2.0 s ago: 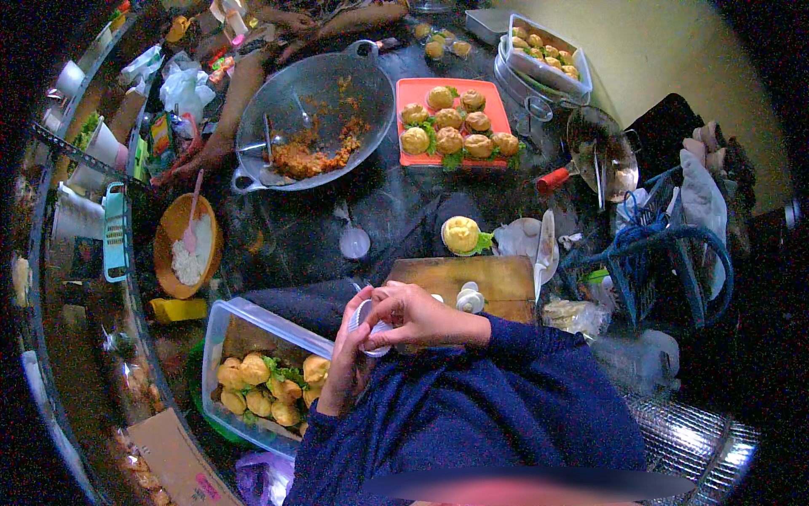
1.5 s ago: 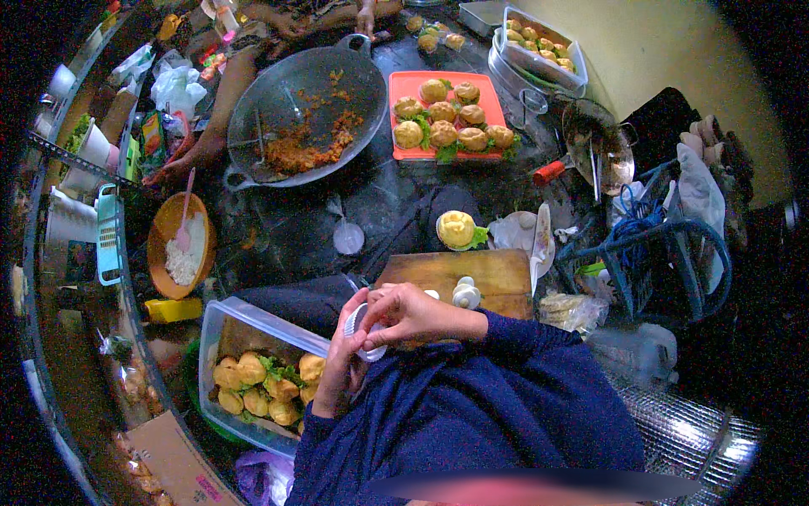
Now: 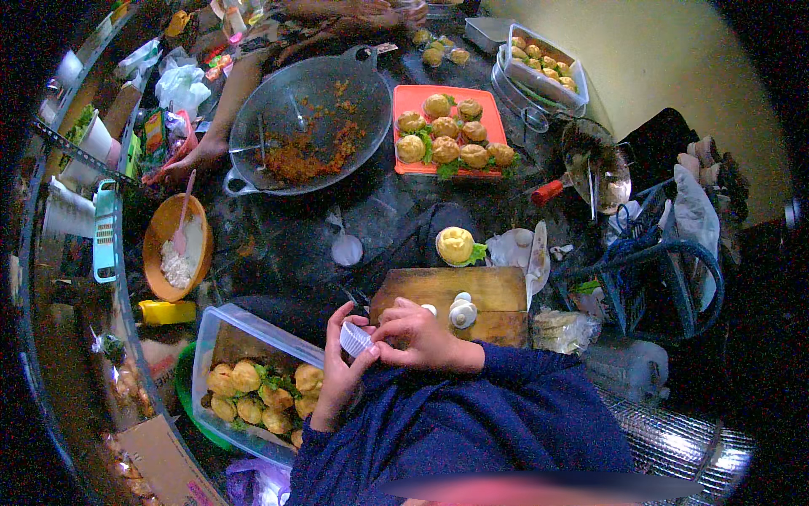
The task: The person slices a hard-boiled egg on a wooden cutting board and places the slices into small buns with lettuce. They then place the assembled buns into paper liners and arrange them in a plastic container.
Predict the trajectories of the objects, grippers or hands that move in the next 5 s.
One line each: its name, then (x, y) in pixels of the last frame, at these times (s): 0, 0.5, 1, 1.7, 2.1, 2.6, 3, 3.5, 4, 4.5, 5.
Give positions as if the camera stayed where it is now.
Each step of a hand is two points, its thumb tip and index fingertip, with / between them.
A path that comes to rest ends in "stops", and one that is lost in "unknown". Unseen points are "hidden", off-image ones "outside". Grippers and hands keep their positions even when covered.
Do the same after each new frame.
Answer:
stack of white paper liners: (356, 339) (360, 345) (368, 349) (368, 348) (367, 348) (357, 337) (360, 348) (371, 356) (383, 355) (384, 358) (388, 362)
white paper liner: hidden hidden hidden hidden hidden (385, 329) (378, 341) (396, 336) (402, 339) (405, 340) (412, 343)
left hand: (381, 348)/(349, 303) (381, 351)/(351, 303) (386, 362)/(361, 303) (383, 357)/(364, 302) (388, 351)/(363, 306) (375, 340)/(359, 303) (358, 339)/(370, 306) (387, 345)/(386, 316) (404, 352)/(402, 322) (401, 354)/(399, 324) (406, 359)/(406, 328)
right hand: (378, 352)/(377, 342) (381, 346)/(375, 342) (371, 352)/(368, 356) (376, 351)/(369, 349) (382, 355)/(380, 354) (401, 329)/(397, 329) (388, 322)/(388, 309) (401, 312)/(406, 305) (414, 321)/(417, 314) (474, 255)/(454, 228) (474, 243)/(451, 223)

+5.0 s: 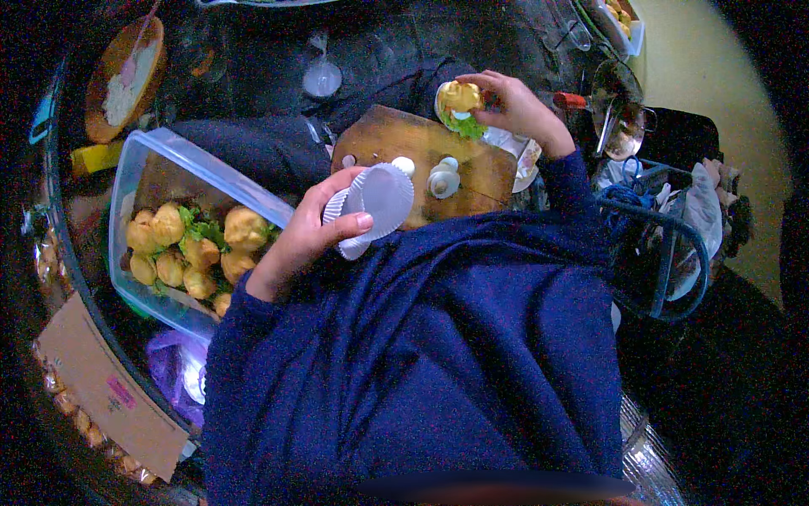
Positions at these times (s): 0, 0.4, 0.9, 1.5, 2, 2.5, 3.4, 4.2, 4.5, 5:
stack of white paper liners: (345, 220) (343, 220) (305, 215) (294, 164) (268, 153) (271, 155) (346, 212) (344, 206) (336, 205) (441, 99)
white paper liner: (382, 200) (378, 200) (338, 190) (316, 139) (277, 136) (279, 139) (365, 204) (356, 196) (397, 177) (503, 164)
small bun with lettuce: (460, 102) (456, 104) (432, 113) outside outside outside hidden hidden hidden hidden
left hand: (372, 220)/(377, 181) (365, 222)/(373, 181) (321, 206)/(334, 162) (297, 150)/(314, 128) (264, 137)/(279, 134) (262, 114)/(290, 114) (360, 185)/(372, 176) (346, 169)/(363, 164) (357, 180)/(357, 160) (439, 88)/(459, 80)
right hand: (478, 112)/(459, 80) (468, 99)/(468, 77) (428, 106)/(444, 105) outside outside outside (399, 185)/(401, 179) (417, 181)/(423, 163) (421, 156)/(430, 156) (517, 158)/(521, 160)

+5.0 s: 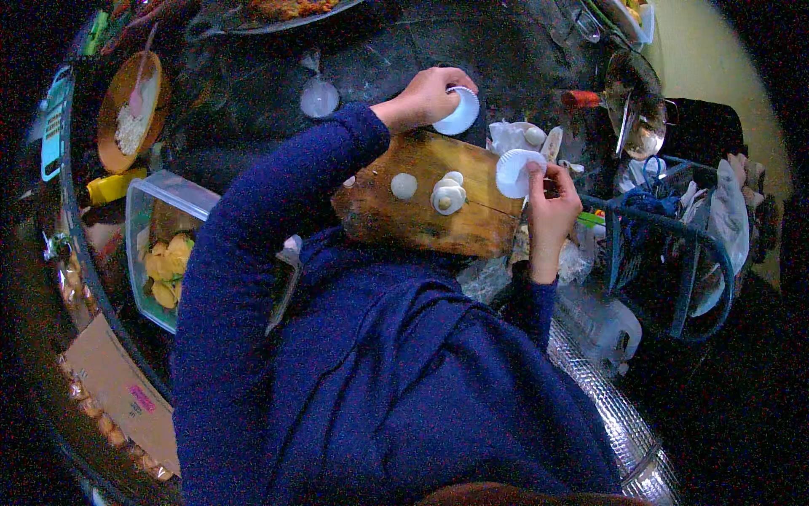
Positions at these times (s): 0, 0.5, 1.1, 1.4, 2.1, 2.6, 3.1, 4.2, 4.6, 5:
white paper liner: (520, 173) (442, 167) (175, 297) (198, 280) (206, 227) (208, 226) (210, 225) (201, 227) (199, 217) (202, 227)
small bun with lettuce: (235, 258) (235, 258) (253, 263) (275, 249) (242, 256) (208, 233) (206, 244) (205, 238) (205, 235) (203, 250)
left hand: (452, 100)/(471, 89) (419, 120)/(435, 110) (161, 302)/(162, 267) (180, 284)/(185, 251) (182, 235)/(192, 200) (198, 227)/(211, 197) (189, 236)/(199, 200) (197, 235)/(207, 197) (190, 243)/(209, 202) (219, 251)/(195, 218)
right hand: (533, 167)/(538, 168) (454, 157)/(460, 149) (269, 253)/(245, 242) (287, 241)/(273, 227) (264, 259)/(236, 237) (210, 249)/(191, 207) (213, 248)/(190, 216) (220, 246)/(179, 220) (213, 236)/(173, 207) (240, 243)/(219, 200)

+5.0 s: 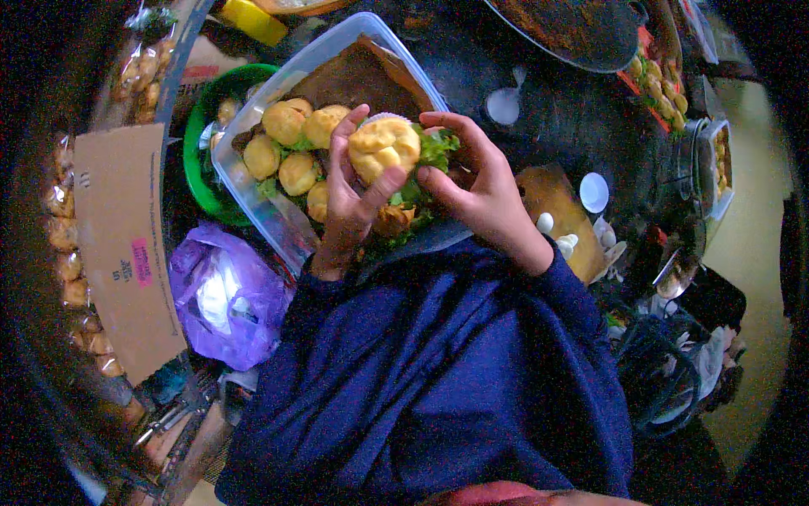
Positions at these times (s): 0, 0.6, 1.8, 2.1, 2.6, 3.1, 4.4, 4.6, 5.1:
white paper liner: (383, 126) (397, 134) (406, 134) (406, 133) (451, 144) (407, 143) hidden hidden (374, 129)
small bun with lettuce: (384, 149) (388, 159) (386, 145) (388, 143) (436, 148) (398, 151) (368, 148) (368, 147) (377, 151)
hard-boiled egg slice: hidden (579, 255) (565, 251) (563, 254) (562, 253) (556, 257) (414, 153) (414, 145) hidden
left hand: (396, 163)/(370, 112) (415, 175)/(385, 116) (393, 162)/(371, 112) (397, 164)/(374, 113) (420, 194)/(435, 138) (400, 160)/(384, 116) (378, 157)/(362, 129) (379, 155)/(357, 127) (339, 148)/(360, 124)
right hand: (422, 173)/(426, 119) (435, 174)/(442, 130) (550, 257)/(565, 248) (548, 258)/(563, 250) (547, 263)/(559, 251) (553, 267)/(560, 261) (398, 153)/(403, 128) (397, 145)/(399, 121) (436, 134)/(429, 108)

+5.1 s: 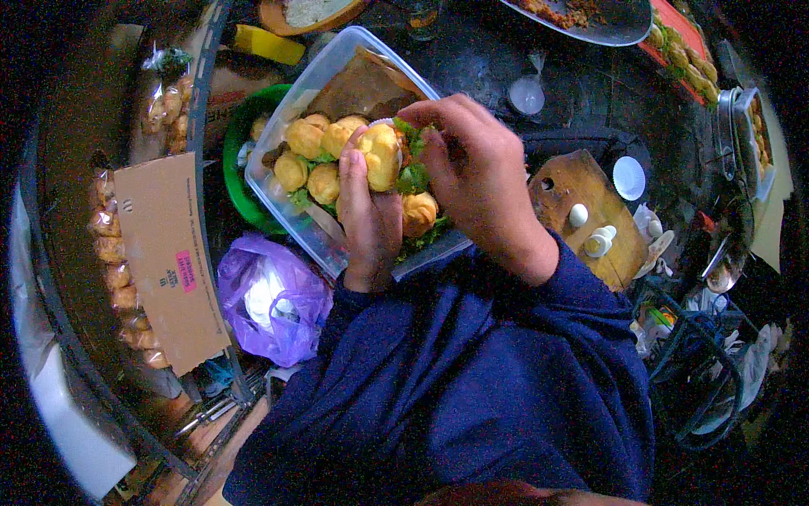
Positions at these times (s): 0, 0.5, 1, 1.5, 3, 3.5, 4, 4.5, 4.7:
stack of white paper liners: (628, 177) (628, 177) (628, 177) (628, 177) (628, 177) (628, 177) (628, 177) (625, 166) (602, 161)
white paper liner: (383, 134) (428, 111) (486, 87) hidden hidden hidden hidden hidden hidden
small bun with lettuce: (382, 156) (386, 147) (502, 105) (696, 30) hidden hidden hidden hidden hidden
clear plastic container of buns: (355, 153) (355, 153) (355, 153) (355, 153) (373, 163) (390, 154) (400, 155) (386, 151) (386, 151)
left hand: (351, 156)/(370, 131) (350, 144)/(364, 114) (481, 99)/(457, 57) (497, 60)/(484, 36) (269, 167)/(268, 154) (333, 165)/(334, 151) (390, 156)/(394, 142) (468, 185)/(473, 167) (525, 208)/(517, 138)
right hand: (430, 132)/(418, 108) (404, 151)/(422, 105) (505, 108)/(509, 73) (708, 35)/(695, 25) (467, 149)/(463, 116) (496, 160)/(501, 129) (650, 174)/(657, 167) (627, 193)/(629, 179) (603, 191)/(608, 183)

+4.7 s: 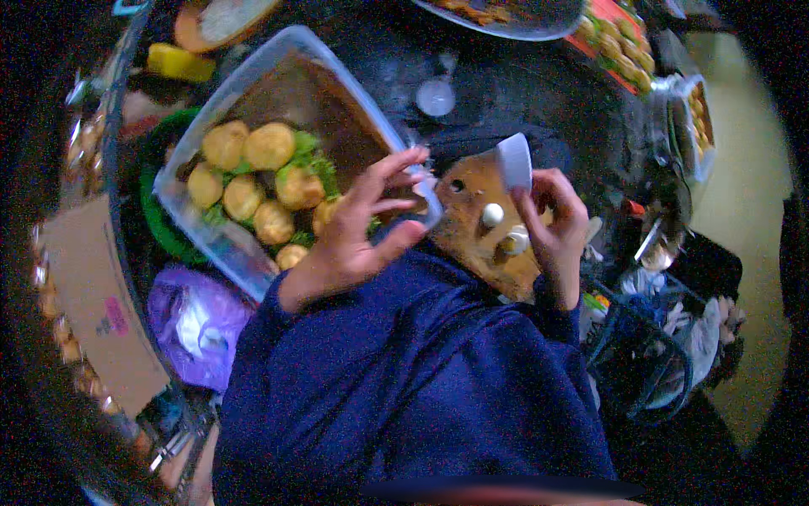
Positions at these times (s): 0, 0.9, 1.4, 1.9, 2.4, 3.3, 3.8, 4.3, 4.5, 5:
stack of white paper liners: (513, 164) (377, 218) (372, 205) (428, 207) (433, 195) (444, 173) stops
white paper liner: hidden hidden (389, 204) (560, 158) (569, 169) (228, 212) (235, 192) (247, 181) stops
small bun with lettuce: (269, 147) (269, 147) (269, 147) (269, 147) (269, 147) (275, 143) (270, 122) (251, 187) (265, 192) (259, 194)
left hand: (422, 228)/(413, 153) (379, 216)/(403, 171) (384, 213)/(392, 158) (427, 199)/(444, 165) (507, 175)/(511, 154) (209, 214)/(214, 190) (216, 202)/(220, 178) (229, 190)/(249, 163) (237, 183)/(260, 159) (246, 187)/(265, 160)
right hand: (516, 194)/(521, 186) (383, 235)/(387, 221) (406, 214)/(405, 208) (580, 180)/(576, 175) (580, 190)/(582, 183) (265, 156)/(304, 116) (260, 135)/(283, 98) (251, 212)/(231, 158) (265, 211)/(240, 168) (270, 202)/(223, 153)

